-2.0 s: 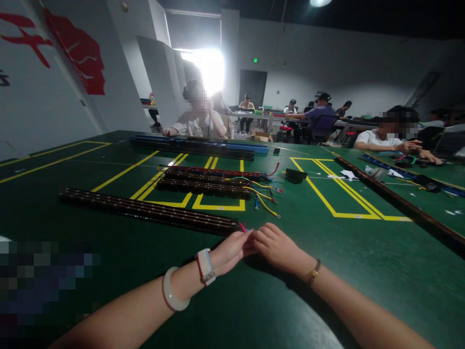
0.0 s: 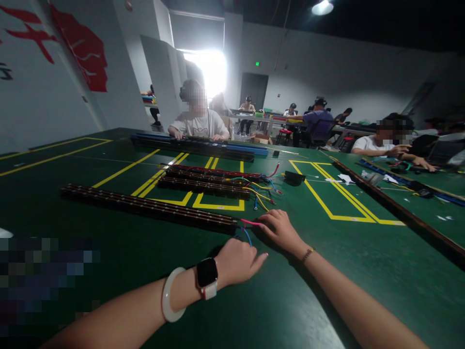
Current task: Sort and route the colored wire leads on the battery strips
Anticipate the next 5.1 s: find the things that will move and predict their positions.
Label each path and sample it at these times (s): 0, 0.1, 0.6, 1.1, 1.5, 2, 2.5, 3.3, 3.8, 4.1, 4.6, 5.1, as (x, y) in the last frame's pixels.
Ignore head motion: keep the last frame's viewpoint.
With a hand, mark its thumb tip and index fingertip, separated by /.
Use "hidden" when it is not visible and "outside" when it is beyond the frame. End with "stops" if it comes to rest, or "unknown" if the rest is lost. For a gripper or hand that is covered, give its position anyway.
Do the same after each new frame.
long battery strip with red and blue leads: (151, 207) (151, 208) (149, 207) (214, 201) (212, 201) (213, 200) (218, 199) (228, 215) (282, 245) (310, 249) (306, 240) (341, 236)
bunch of battery strips with colored leads: (207, 178) (207, 178) (207, 178) (207, 178) (207, 178) (210, 181) (212, 181) (229, 194) (289, 217) (325, 223) (335, 224) (367, 224)
left hand: (267, 257)/(251, 263) (273, 279)/(257, 277) (270, 307)/(254, 300) (273, 309)/(257, 299) (251, 227)/(248, 216) (216, 204)/(213, 188) (217, 204)/(214, 185) (228, 222)/(232, 198) (282, 250)/(292, 224) (315, 255)/(323, 224) (246, 218)/(250, 200) (210, 200)/(212, 189)
right hand: (261, 226)/(261, 222) (257, 224)/(257, 217) (230, 221)/(238, 215) (287, 206)/(290, 202) (250, 176)/(252, 171) (221, 178)/(227, 180) (219, 182)/(223, 180) (238, 194)/(242, 193) (308, 228)/(307, 226) (344, 237)/(343, 236) (296, 234)/(278, 219) (327, 225)/(312, 213)

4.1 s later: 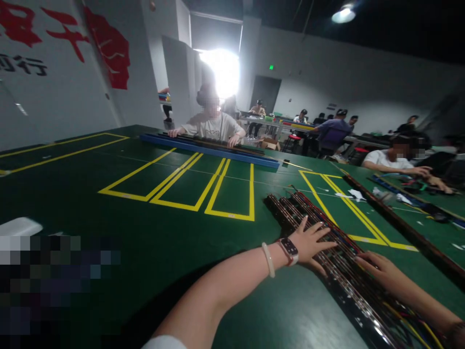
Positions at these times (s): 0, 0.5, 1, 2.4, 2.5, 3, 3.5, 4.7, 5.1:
long battery strip with red and blue leads: (321, 267) (320, 259) (354, 257) (393, 259) (392, 258) (367, 252) (268, 236) (191, 208) (179, 204)
bunch of battery strips with colored leads: (339, 242) (353, 248) (385, 251) (411, 247) stops
left hand: (326, 274)/(337, 243) (261, 231)/(265, 212) (227, 209)/(228, 197) (249, 282)/(247, 274) (250, 280)/(245, 275) (244, 255)/(237, 262) (246, 272)/(238, 274) (248, 243)/(244, 254) (259, 244)/(258, 266)
right hand: (356, 258)/(354, 255) (308, 249)/(290, 232) (339, 243)/(323, 229) (377, 255)/(395, 264) (378, 255)/(396, 266) (357, 254)/(373, 259) (247, 232)/(253, 227) (291, 233)/(290, 223) (267, 235)/(269, 232)

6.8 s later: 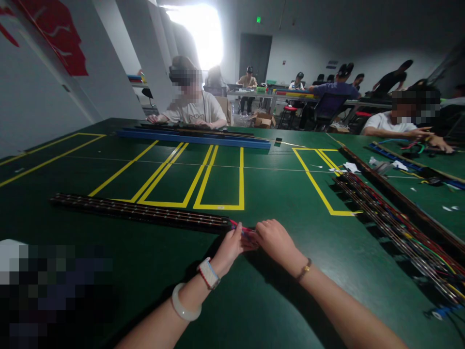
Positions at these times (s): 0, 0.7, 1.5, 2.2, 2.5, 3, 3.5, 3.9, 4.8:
left hand: (243, 225)/(249, 234) (243, 227)/(248, 231) (240, 225)/(241, 239) (241, 227)/(245, 229) (243, 226)/(246, 231) (244, 225)/(248, 234) (243, 227)/(247, 237) (243, 227)/(249, 232) (250, 240)/(242, 257)
right hand: (253, 233)/(260, 236) (251, 216)/(256, 216) (242, 237)/(244, 212) (243, 236)/(240, 235) (245, 243)/(241, 235) (248, 241)/(253, 242) (250, 212)/(257, 213) (252, 215)/(253, 212) (250, 217)/(249, 210)

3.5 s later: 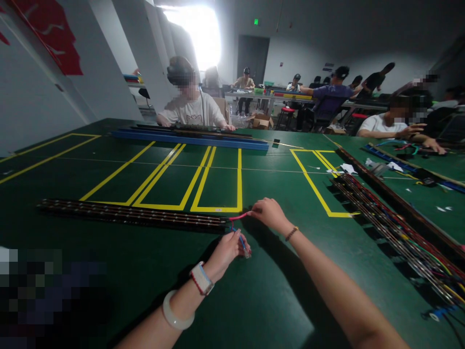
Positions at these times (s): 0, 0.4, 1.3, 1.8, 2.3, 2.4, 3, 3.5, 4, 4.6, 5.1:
long battery strip with red and blue leads: (134, 214) (134, 214) (129, 218) (129, 216) (136, 213) (143, 208) (199, 177) (209, 173) stops
short battery strip with yellow and green leads: hidden hidden hidden hidden hidden hidden hidden hidden (377, 224) (349, 200) (207, 218)
left hand: (241, 230)/(245, 239) (241, 229)/(247, 234) (248, 243)/(240, 260) (255, 272)/(245, 279) (254, 271)/(244, 279) (254, 271)/(243, 278) (253, 268)/(243, 276) (251, 264)/(242, 273) (251, 265)/(246, 273) (253, 268)/(245, 275) (255, 287)/(244, 291)
right hand: (248, 214)/(255, 215) (250, 217)/(251, 214) (248, 219)/(247, 212) (215, 230)/(222, 220) (227, 220)/(231, 211) (232, 210)/(235, 202) (262, 177)/(264, 173) (308, 195)/(313, 187) (382, 239)/(398, 241) (365, 229)/(372, 222) (224, 227)/(227, 220)

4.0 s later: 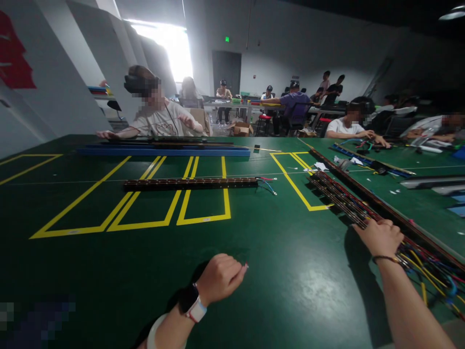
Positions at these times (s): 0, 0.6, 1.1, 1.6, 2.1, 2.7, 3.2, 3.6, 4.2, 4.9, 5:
short battery strip with yellow and green leads: (349, 212) (322, 194) (195, 230) (153, 235) (158, 238) (149, 239) stops
left hand: (245, 269)/(240, 279) (246, 272)/(239, 280) (249, 290)/(240, 296) (251, 294)/(241, 300) (235, 243)/(244, 260) (223, 238)/(227, 238) (225, 237)/(228, 241) (225, 236)/(232, 240) (223, 239)/(228, 248) (233, 248)/(228, 262) (232, 246)/(228, 263)
right hand: (354, 224)/(366, 224) (338, 217)/(343, 210) (214, 236)/(217, 229) (172, 244)/(172, 230) (234, 241)/(234, 232) (225, 247)/(222, 244) (233, 248)/(234, 244) (238, 238)/(238, 240) (234, 228)/(232, 227) (225, 247)/(221, 223) (227, 244)/(223, 227)

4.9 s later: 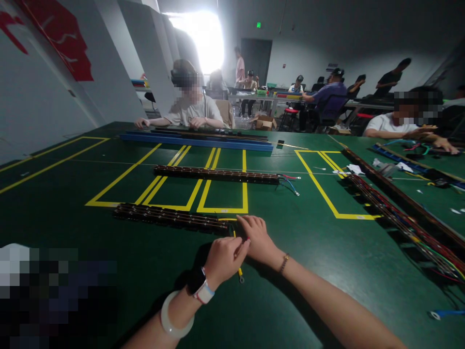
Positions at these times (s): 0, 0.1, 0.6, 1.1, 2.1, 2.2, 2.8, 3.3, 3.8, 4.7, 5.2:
left hand: (249, 243)/(243, 256) (249, 241)/(243, 257) (241, 229)/(246, 231) (239, 230)/(243, 234) (240, 230)/(244, 238) (239, 230)/(240, 241) (238, 232)/(235, 245) (241, 230)/(246, 236) (238, 230)/(243, 231) (240, 231)/(245, 237) (235, 234)/(232, 244)
right hand: (240, 240)/(238, 216) (242, 238)/(239, 220) (245, 233)/(240, 228) (245, 241)/(249, 238) (251, 225)/(252, 226) (251, 225)/(251, 225) (238, 247)/(239, 219) (250, 231)/(245, 229) (244, 242)/(241, 236) (251, 235)/(250, 234) (249, 230)/(247, 223)

